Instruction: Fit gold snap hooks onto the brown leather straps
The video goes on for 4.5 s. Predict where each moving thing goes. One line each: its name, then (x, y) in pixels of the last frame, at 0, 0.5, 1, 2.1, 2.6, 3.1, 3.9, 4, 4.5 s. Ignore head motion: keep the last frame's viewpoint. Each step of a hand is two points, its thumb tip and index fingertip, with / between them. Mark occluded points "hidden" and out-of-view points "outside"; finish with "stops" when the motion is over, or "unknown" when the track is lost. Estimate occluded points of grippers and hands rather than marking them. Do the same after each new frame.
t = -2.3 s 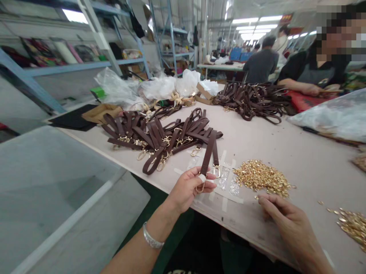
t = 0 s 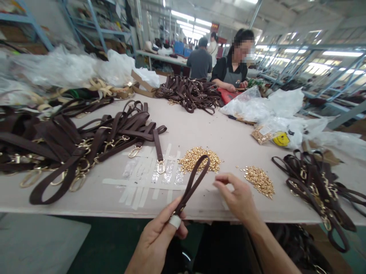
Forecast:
brown leather loop strap with gold hook: (192, 185) (185, 185) (177, 185) (189, 186) (190, 190) (191, 187) (204, 204) (208, 204) (317, 178)

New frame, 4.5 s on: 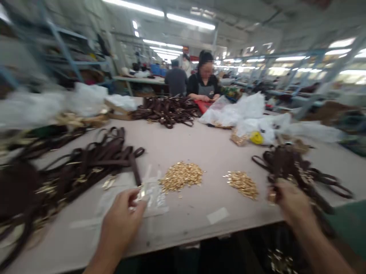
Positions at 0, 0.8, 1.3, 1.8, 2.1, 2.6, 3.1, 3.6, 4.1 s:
brown leather loop strap with gold hook: (136, 171) (138, 176) (153, 196) (163, 206) (169, 208) (174, 203) (172, 207) (163, 207) (169, 215)
left hand: (136, 199)/(134, 194) (131, 194)/(133, 191) (148, 223)/(152, 212) (160, 242)/(166, 219) (158, 249)/(167, 229) (165, 235)/(170, 221) (163, 239)/(169, 223) (170, 246)/(171, 226) (160, 253)/(167, 238)
right hand: (243, 184)/(237, 182) (181, 215)/(176, 204) (170, 221)/(171, 218) (162, 236)/(162, 234) (163, 240)/(167, 238) (211, 192)/(210, 190) (224, 177)/(221, 176) (210, 191)/(210, 188) (170, 243)/(165, 244)

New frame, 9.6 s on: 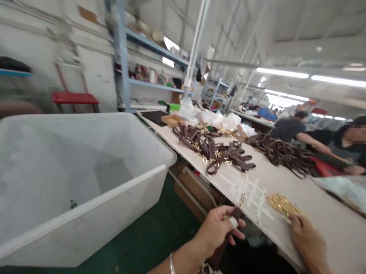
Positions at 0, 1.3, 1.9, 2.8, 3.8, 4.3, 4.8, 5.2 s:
brown leather loop strap with gold hook: (232, 222) (271, 229) (275, 222) (273, 220) (264, 214) (258, 209) stops
left hand: (244, 220)/(244, 216) (282, 227)/(286, 224) (289, 217)/(292, 220) (282, 214)/(286, 214) (272, 205)/(272, 206) (261, 198)/(259, 199) unknown

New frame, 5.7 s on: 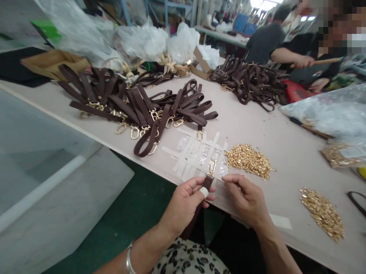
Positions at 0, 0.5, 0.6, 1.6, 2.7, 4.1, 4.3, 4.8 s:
brown leather loop strap with gold hook: (199, 202) (210, 208) (210, 210) (221, 209) (223, 204) hidden outside hidden
brown leather loop strap with gold hook: (147, 142) (147, 142) (147, 142) (147, 142) (147, 142) (147, 142) (156, 149) (181, 172)
left hand: (211, 188)/(214, 183) (219, 201)/(227, 187) (219, 203)/(227, 188) (227, 213)/(232, 198) (234, 205)/(235, 196) unknown
right hand: (228, 183)/(224, 181) (223, 199)/(221, 196) (223, 199)/(221, 197) (232, 207)/(240, 208) (261, 199)/(264, 196) unknown

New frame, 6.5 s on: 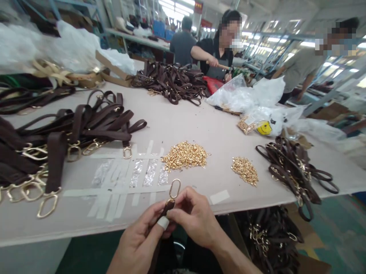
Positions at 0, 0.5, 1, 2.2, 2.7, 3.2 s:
brown leather loop strap with gold hook: (160, 232) (153, 229) (147, 227) (155, 224) hidden hidden
right hand: (171, 211)/(176, 207) (230, 155)/(230, 155) (236, 157)/(233, 156) (168, 214)/(176, 192) unknown

